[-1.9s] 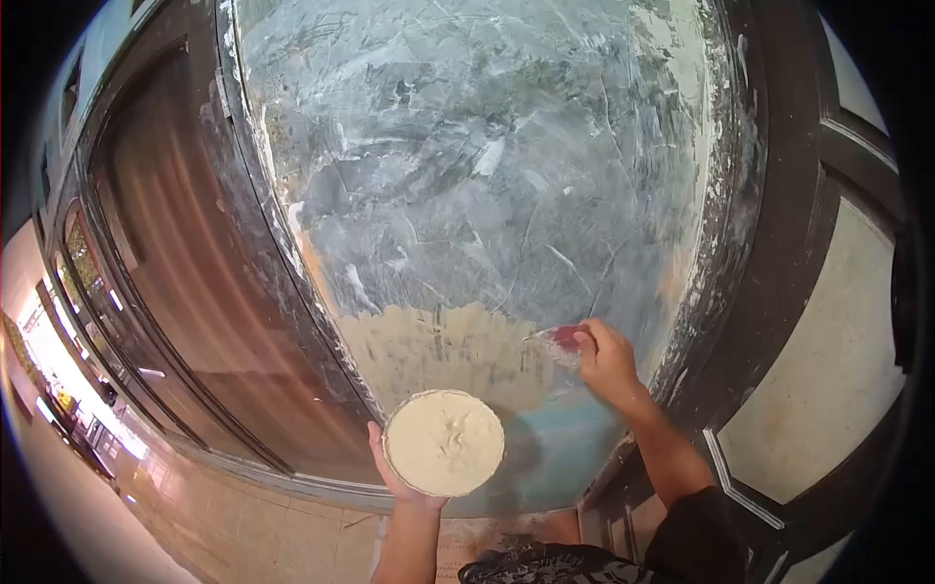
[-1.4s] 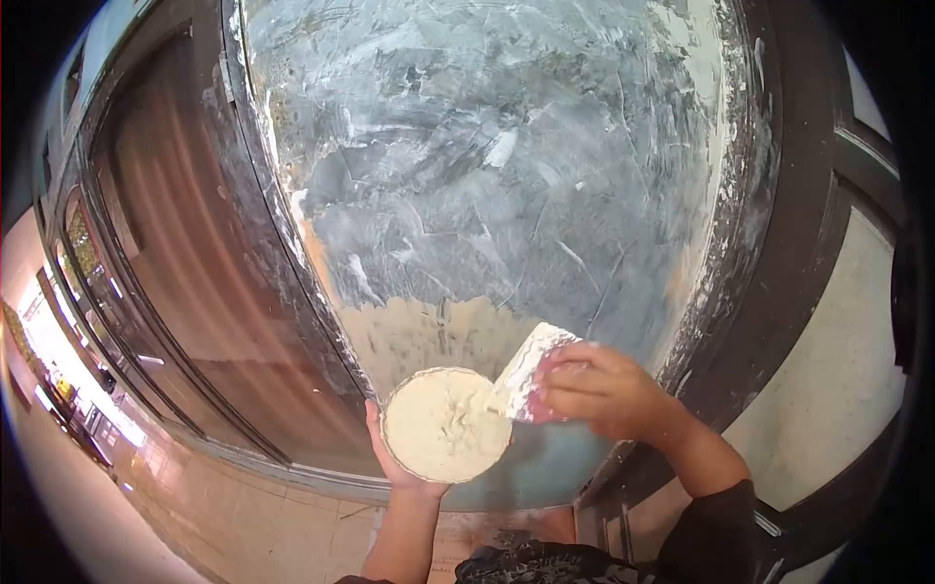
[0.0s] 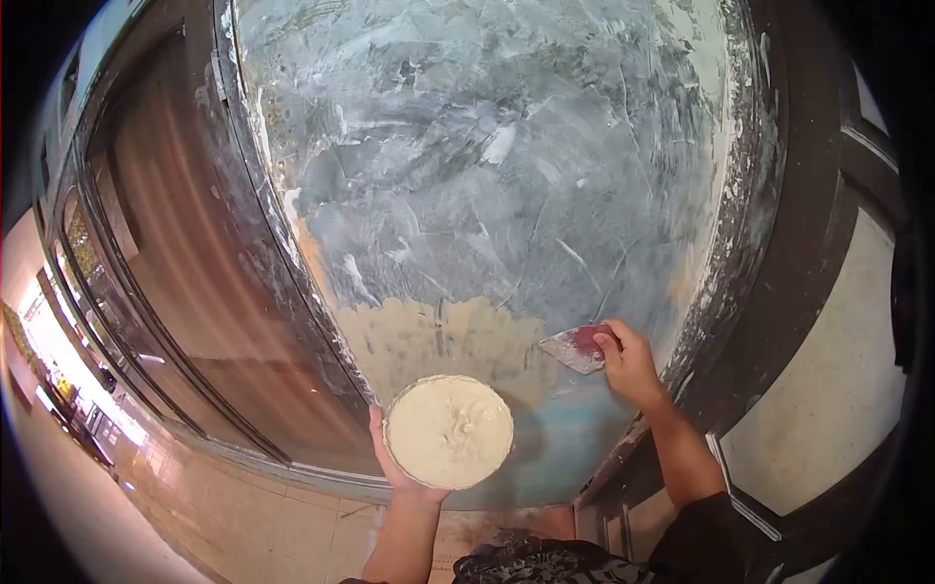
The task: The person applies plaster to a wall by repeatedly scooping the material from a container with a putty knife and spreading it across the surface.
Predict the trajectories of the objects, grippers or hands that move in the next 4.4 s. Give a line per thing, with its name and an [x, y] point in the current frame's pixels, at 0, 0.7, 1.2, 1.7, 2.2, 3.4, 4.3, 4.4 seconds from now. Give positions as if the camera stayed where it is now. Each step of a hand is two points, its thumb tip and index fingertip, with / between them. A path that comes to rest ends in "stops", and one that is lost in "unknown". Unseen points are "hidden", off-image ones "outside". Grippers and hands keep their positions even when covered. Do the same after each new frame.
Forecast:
round container of cream plaster: [449, 432] [454, 428] [449, 433] [444, 428] [451, 422] [458, 415] [450, 417] [451, 417]
red putty knife: [580, 347] [576, 347] [586, 336] [574, 345] [538, 395] [534, 371] [586, 349] [583, 351]
left hand: [371, 411]/[433, 382] [377, 407]/[441, 379] [372, 411]/[437, 383] [364, 416]/[437, 378] [372, 420]/[434, 377] [375, 410]/[448, 371] [369, 415]/[434, 372] [372, 414]/[436, 373]
right hand: [596, 333]/[598, 328] [592, 337]/[597, 327] [603, 324]/[605, 318] [602, 344]/[598, 336] [563, 436]/[545, 426] [566, 382]/[559, 371] [608, 338]/[610, 332] [602, 343]/[604, 337]

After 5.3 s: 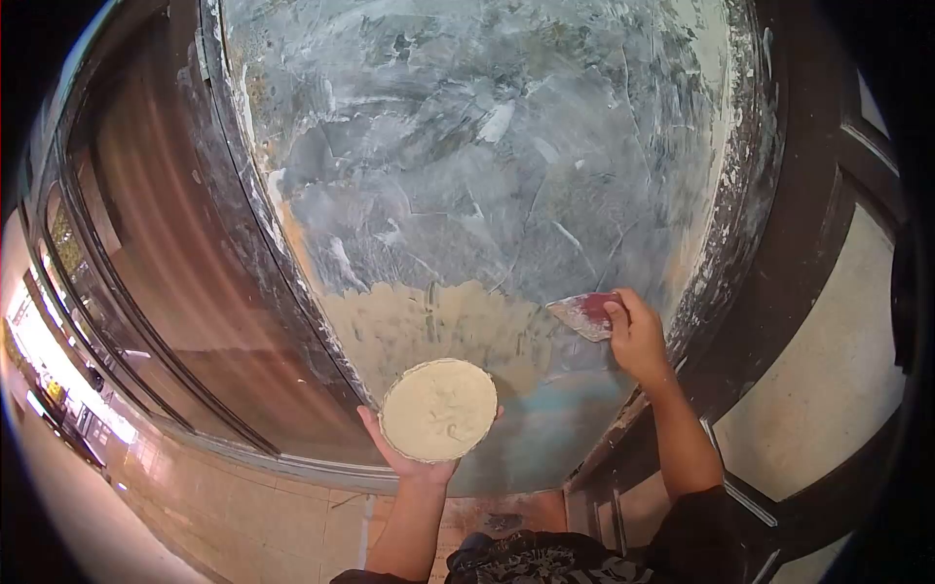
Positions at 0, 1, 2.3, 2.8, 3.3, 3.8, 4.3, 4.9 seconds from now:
round container of cream plaster: [438, 410] [455, 408] [475, 415] [427, 422] [429, 418] [428, 415] [432, 412] [424, 418]
red putty knife: [587, 314] [544, 378] [562, 376] [588, 344] [588, 334] stops
left hand: [357, 408]/[426, 362] [367, 399]/[441, 360] [385, 400]/[462, 368] [346, 419]/[409, 378] [345, 416]/[410, 371] [348, 413]/[413, 370] [350, 408]/[416, 365] [343, 414]/[406, 371]
right hand: [608, 305]/[610, 298] [576, 427]/[555, 416] [598, 377]/[584, 372] [605, 337]/[604, 331] [606, 323]/[607, 315] [609, 320]/[611, 313] [605, 324]/[610, 319] [602, 321]/[605, 313]

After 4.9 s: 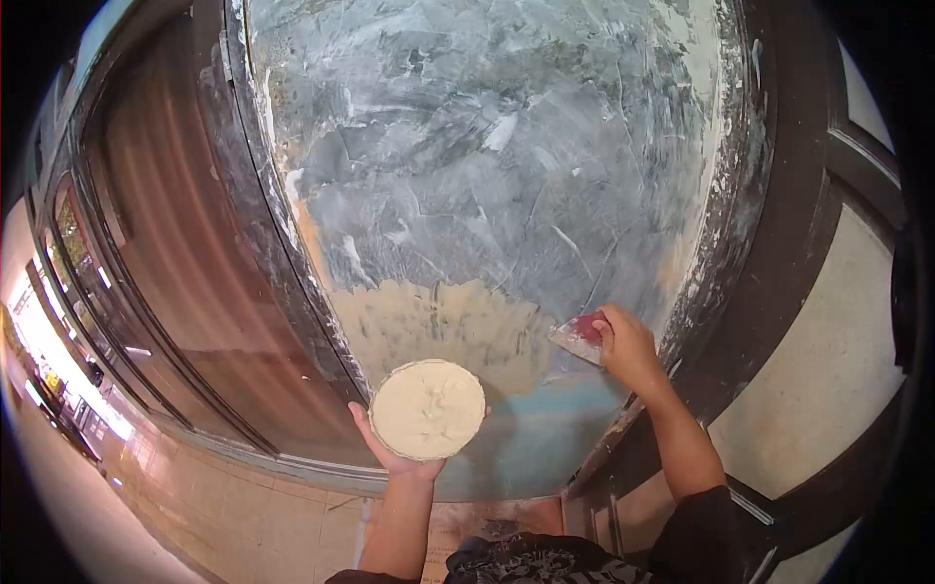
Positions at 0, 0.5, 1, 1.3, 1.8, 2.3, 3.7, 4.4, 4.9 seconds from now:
round container of cream plaster: [427, 410] [432, 407] [430, 404] [431, 406] [433, 406] [432, 409] [456, 415] [458, 414] [391, 376]
red putty knife: [581, 336] [586, 331] [582, 333] [576, 340] [582, 326] [588, 316] [567, 382] [571, 318] [513, 306]
left hand: [349, 405]/[410, 365] [356, 400]/[417, 362] [353, 398]/[415, 359] [353, 400]/[414, 361] [354, 399]/[421, 359] [355, 402]/[419, 364] [373, 403]/[443, 367] [367, 402]/[441, 365] [292, 367]/[370, 317]
right hand: [599, 321]/[601, 314] [605, 318]/[608, 310] [600, 318]/[602, 310] [592, 325]/[596, 317] [600, 320]/[601, 310] [603, 308]/[607, 301] [580, 349]/[576, 344] [592, 311]/[588, 298] [547, 347]/[522, 340]

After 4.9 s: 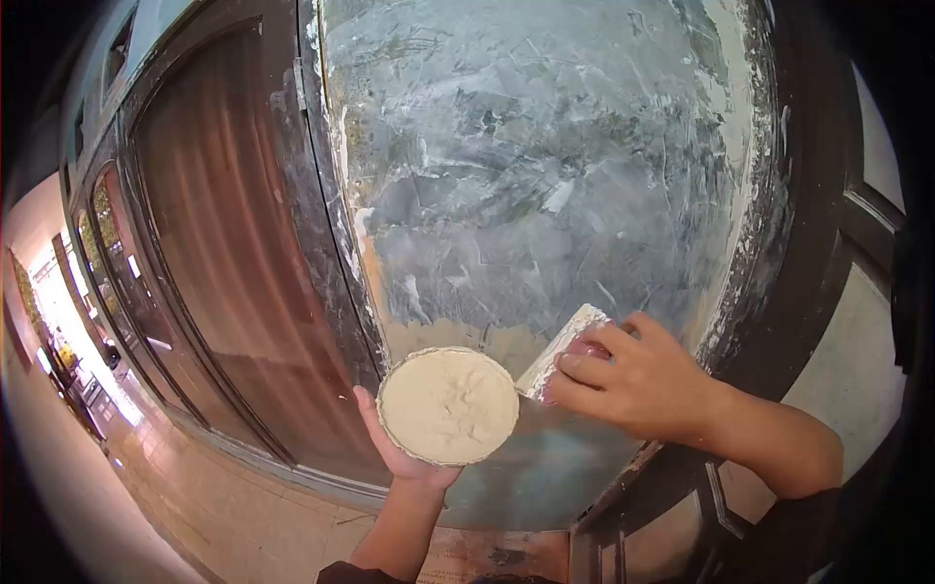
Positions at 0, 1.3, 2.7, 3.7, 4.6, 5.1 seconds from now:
round container of cream plaster: [447, 406] [386, 429] [330, 454] [330, 461] [317, 464] [324, 450]
red putty knife: [564, 355] [430, 342] [386, 299] [385, 307] [387, 311] [350, 302]
left hand: [354, 390]/[432, 353] [308, 400]/[376, 374] [271, 463]/[304, 425] [275, 468]/[305, 432] [262, 470]/[299, 435] [264, 447]/[304, 416]
right hand: [589, 391]/[570, 384] [439, 373]/[432, 364] [389, 285]/[394, 277] [387, 300]/[394, 293] [389, 301]/[398, 293] [365, 283]/[369, 275]

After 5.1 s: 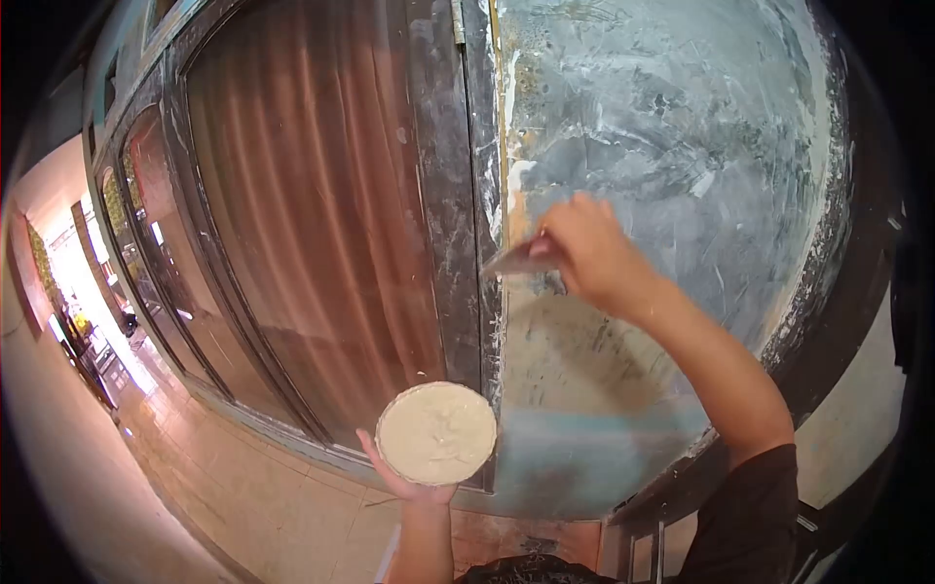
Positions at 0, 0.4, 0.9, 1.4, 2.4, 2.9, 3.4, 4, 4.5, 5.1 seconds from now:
round container of cream plaster: [437, 434] [435, 415] [442, 420] [449, 425] [476, 433] [469, 428] [452, 419] [453, 418] [446, 427] [445, 428]
red putty knife: [523, 258] [519, 362] [525, 357] [531, 349] [508, 350] [540, 279] [553, 272] [553, 267] [561, 248] [555, 278]
left hand: [358, 434]/[411, 395] [346, 412]/[405, 370] [352, 418]/[411, 373] [359, 423]/[420, 378] [390, 428]/[442, 382] [386, 422]/[439, 380] [370, 418]/[420, 378] [374, 418]/[426, 377] [366, 430]/[414, 389] unknown
right hand: [546, 238]/[551, 229] [531, 393]/[527, 397] [532, 394]/[528, 400] [536, 386]/[534, 389] [501, 402]/[500, 398] [556, 283]/[555, 278] [560, 265]/[567, 252] [561, 256]/[567, 243] [567, 232]/[575, 224] [561, 264]/[568, 252]

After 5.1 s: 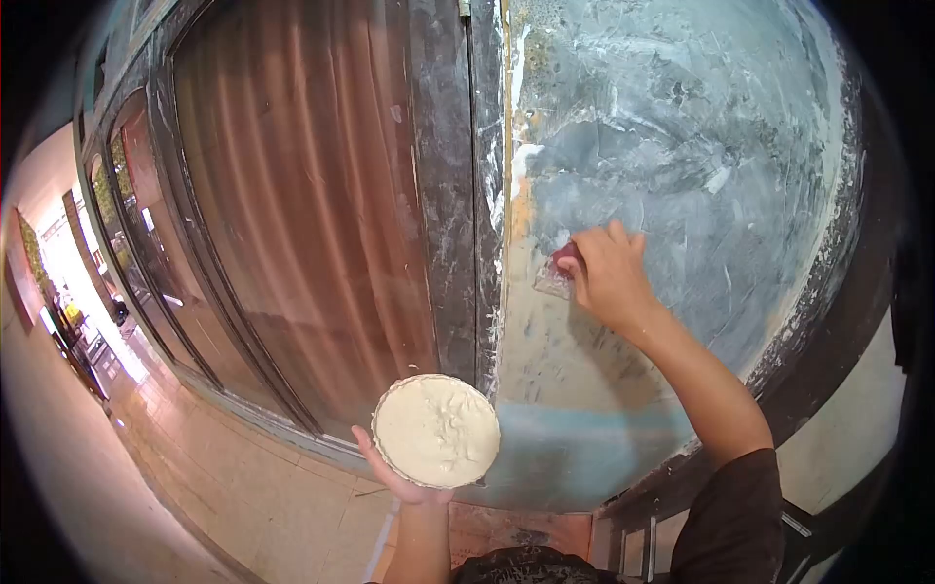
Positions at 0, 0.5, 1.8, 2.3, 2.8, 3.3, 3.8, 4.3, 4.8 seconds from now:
round container of cream plaster: [440, 430] [439, 431] [455, 427] [478, 419] [535, 406] [584, 388] [601, 382] [497, 370] [468, 358]
red putty knife: [560, 272] [562, 240] [539, 329] [585, 346] [623, 334] [647, 320] [656, 316] [610, 254] [585, 247]
right hand: [566, 257]/[574, 244] [571, 227]/[581, 214] [570, 320]/[562, 308] [606, 391]/[590, 377] [644, 387]/[642, 368] [667, 375]/[657, 352] [674, 355]/[669, 336] [626, 248]/[624, 233] [601, 243]/[599, 225]

